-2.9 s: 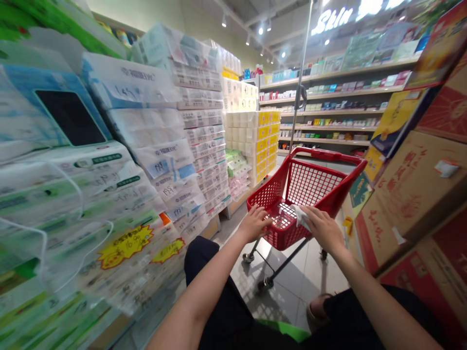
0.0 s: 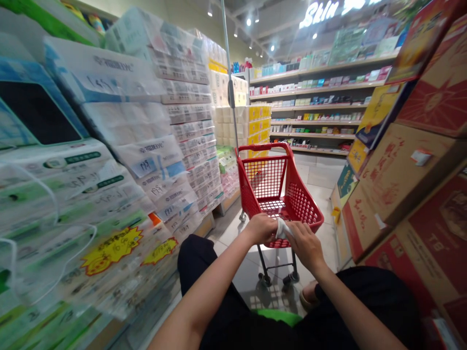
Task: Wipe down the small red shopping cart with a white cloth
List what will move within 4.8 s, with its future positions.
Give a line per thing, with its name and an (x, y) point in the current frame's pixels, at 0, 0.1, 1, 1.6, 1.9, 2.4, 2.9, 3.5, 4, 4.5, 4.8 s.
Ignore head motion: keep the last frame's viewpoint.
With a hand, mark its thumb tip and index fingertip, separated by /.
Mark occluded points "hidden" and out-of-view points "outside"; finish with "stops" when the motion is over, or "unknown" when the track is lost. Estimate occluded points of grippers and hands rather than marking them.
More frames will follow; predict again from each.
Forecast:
small red shopping cart: (276, 197) (276, 197) (265, 197) (256, 198) (256, 197) (259, 196) (256, 198) (259, 200) (257, 201) stops
white cloth: (284, 229) (285, 229) (290, 227) (296, 220) (280, 214) (284, 211) (274, 214) (276, 211) (310, 223) (280, 219) (309, 220)
left hand: (279, 236)/(276, 229) (278, 236)/(275, 226) (291, 235)/(289, 218) (265, 213)/(263, 206) (266, 214)/(265, 207) (272, 214)/(273, 208) (272, 216)/(272, 205) (272, 215)/(275, 204) (277, 222)/(275, 206) (273, 219)/(273, 207) (277, 220)/(274, 206)
right hand: (289, 233)/(284, 224) (290, 234)/(286, 225) (294, 232)/(293, 223) (299, 221)/(303, 221) (284, 214)/(290, 216) (287, 211)/(293, 213) (279, 215)/(279, 208) (281, 217)/(277, 207) (314, 227)/(310, 215) (290, 223)/(283, 211) (313, 224)/(310, 216)

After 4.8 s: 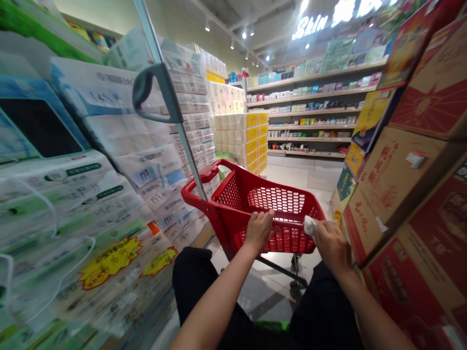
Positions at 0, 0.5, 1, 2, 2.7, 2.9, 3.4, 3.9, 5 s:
small red shopping cart: (255, 208) (254, 209) (255, 209) (259, 210) (262, 210) (263, 211) (265, 212) (265, 211) (270, 211)
white cloth: (309, 226) (287, 225) (274, 224) (257, 216) (268, 221) (264, 220) (277, 223) (252, 216) (257, 216)
left hand: (277, 226)/(273, 211) (272, 226)/(270, 212) (273, 226)/(273, 215) (255, 219)/(256, 206) (263, 221)/(265, 203) (260, 220)/(265, 203) (255, 223)/(256, 206) (246, 212)/(252, 196) (253, 213)/(256, 193)
right hand: (314, 229)/(310, 221) (297, 230)/(289, 217) (282, 226)/(276, 217) (263, 222)/(258, 211) (276, 222)/(273, 213) (263, 218)/(262, 215) (277, 222)/(279, 218) (246, 214)/(244, 208) (262, 217)/(258, 210)

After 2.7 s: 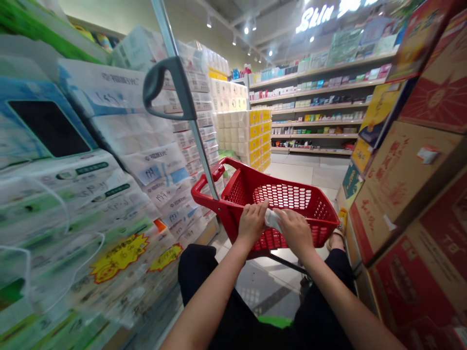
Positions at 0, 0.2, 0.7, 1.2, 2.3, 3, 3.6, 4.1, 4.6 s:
small red shopping cart: (266, 208) (267, 208) (269, 209) (270, 209) (274, 209) (272, 210) (268, 213) (270, 217) (269, 220)
white cloth: (272, 219) (268, 218) (281, 221) (256, 214) (261, 214) (291, 218) (243, 213) (239, 218) (228, 188)
left hand: (267, 219)/(269, 200) (265, 218)/(269, 200) (259, 221)/(260, 203) (250, 210)/(256, 194) (257, 211)/(259, 191) (262, 218)/(258, 200) (235, 208)/(233, 203) (225, 202)/(222, 190) (227, 202)/(223, 192)
right hand: (280, 220)/(277, 211) (267, 215)/(266, 213) (281, 220)/(283, 215) (250, 211)/(248, 206) (266, 215)/(262, 207) (294, 218)/(293, 210) (244, 212)/(244, 210) (235, 210)/(236, 209) (229, 185)/(228, 184)

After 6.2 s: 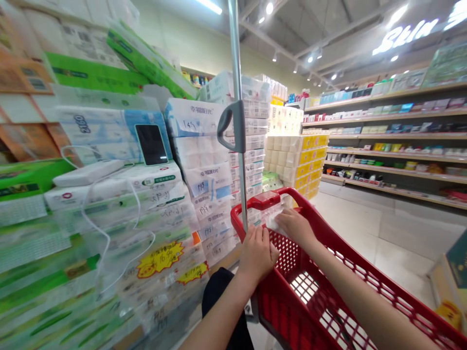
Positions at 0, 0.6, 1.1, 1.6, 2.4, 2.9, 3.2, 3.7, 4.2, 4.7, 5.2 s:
small red shopping cart: (325, 287) (328, 285) (330, 291) (334, 293) (334, 284) (324, 267) (322, 260) (307, 256) (304, 250) (297, 253) (301, 257)
white cloth: (275, 223) (274, 220) (292, 213) (295, 212) (272, 225) (302, 205) (304, 205) (297, 201) (310, 201) (295, 203) (322, 210)
left hand: (272, 246)/(269, 231) (274, 246)/(271, 231) (272, 246)/(273, 233) (269, 242)/(271, 229) (270, 240)/(276, 220) (272, 233)/(278, 219) (272, 229)/(279, 216) (272, 218)/(279, 209) (271, 209)/(278, 201) (285, 215)/(287, 199) (282, 216)/(286, 200)
right hand: (277, 220)/(277, 223) (277, 220)/(277, 223) (294, 214)/(291, 215) (296, 211)/(292, 210) (272, 228)/(267, 226) (305, 204)/(303, 208) (307, 203)/(307, 208) (299, 201)/(299, 205) (312, 199)/(313, 204) (300, 202)/(298, 203) (324, 211)/(321, 206)

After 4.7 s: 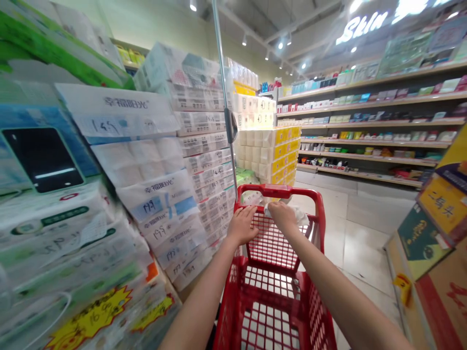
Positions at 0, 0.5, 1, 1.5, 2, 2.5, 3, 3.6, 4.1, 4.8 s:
small red shopping cart: (270, 274) (274, 279) (277, 281) (277, 283) (275, 282) (276, 279) (275, 273) (273, 267) (271, 264) (280, 262)
white cloth: (268, 210) (296, 216) (260, 213) (288, 221) (294, 219) (314, 227) (309, 224) (310, 216) (306, 248) (316, 214)
left hand: (257, 227)/(258, 207) (253, 229)/(257, 209) (261, 230)/(264, 212) (260, 231)/(257, 211) (258, 230)/(255, 211) (265, 227)/(261, 204) (346, 335)/(328, 273) (325, 321)/(327, 294) (324, 317)/(322, 286) outside/(337, 320)
right hand: (272, 209)/(271, 210) (297, 218)/(294, 211) (267, 213)/(263, 204) (296, 224)/(288, 214) (302, 224)/(288, 214) (321, 229)/(310, 221) (314, 228)/(307, 220) (315, 215)/(306, 209) (306, 246)/(302, 239) (313, 218)/(314, 213)

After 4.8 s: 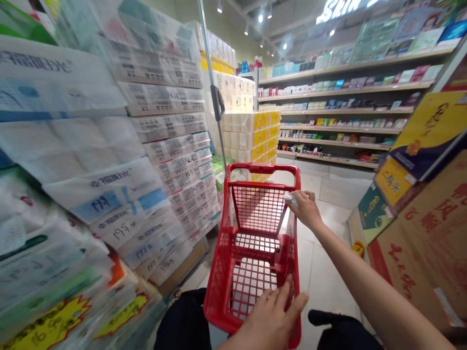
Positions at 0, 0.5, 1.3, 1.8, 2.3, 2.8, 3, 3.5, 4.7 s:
small red shopping cart: (255, 248) (262, 236) (265, 222) (262, 222) (259, 214) (257, 218) (260, 217) (264, 217) (267, 218)
white cloth: (290, 199) (293, 233) (291, 227) (281, 260) (269, 261) (284, 264) (260, 260) (291, 261) (286, 226)
left hand: outside/(305, 294) (296, 315)/(291, 265) (288, 289)/(277, 278) (280, 286)/(273, 276) (254, 270)/(246, 260) (253, 273)/(245, 263) (257, 272)/(250, 264) (264, 273)/(255, 264) (269, 255)/(262, 249)
right hand: (288, 203)/(289, 198) (292, 234)/(290, 228) (290, 230)/(289, 225) (281, 267)/(277, 258) (269, 263)/(269, 257) (284, 264)/(281, 256) (265, 263)/(267, 262) (291, 262)/(291, 258) (286, 221)/(288, 223)

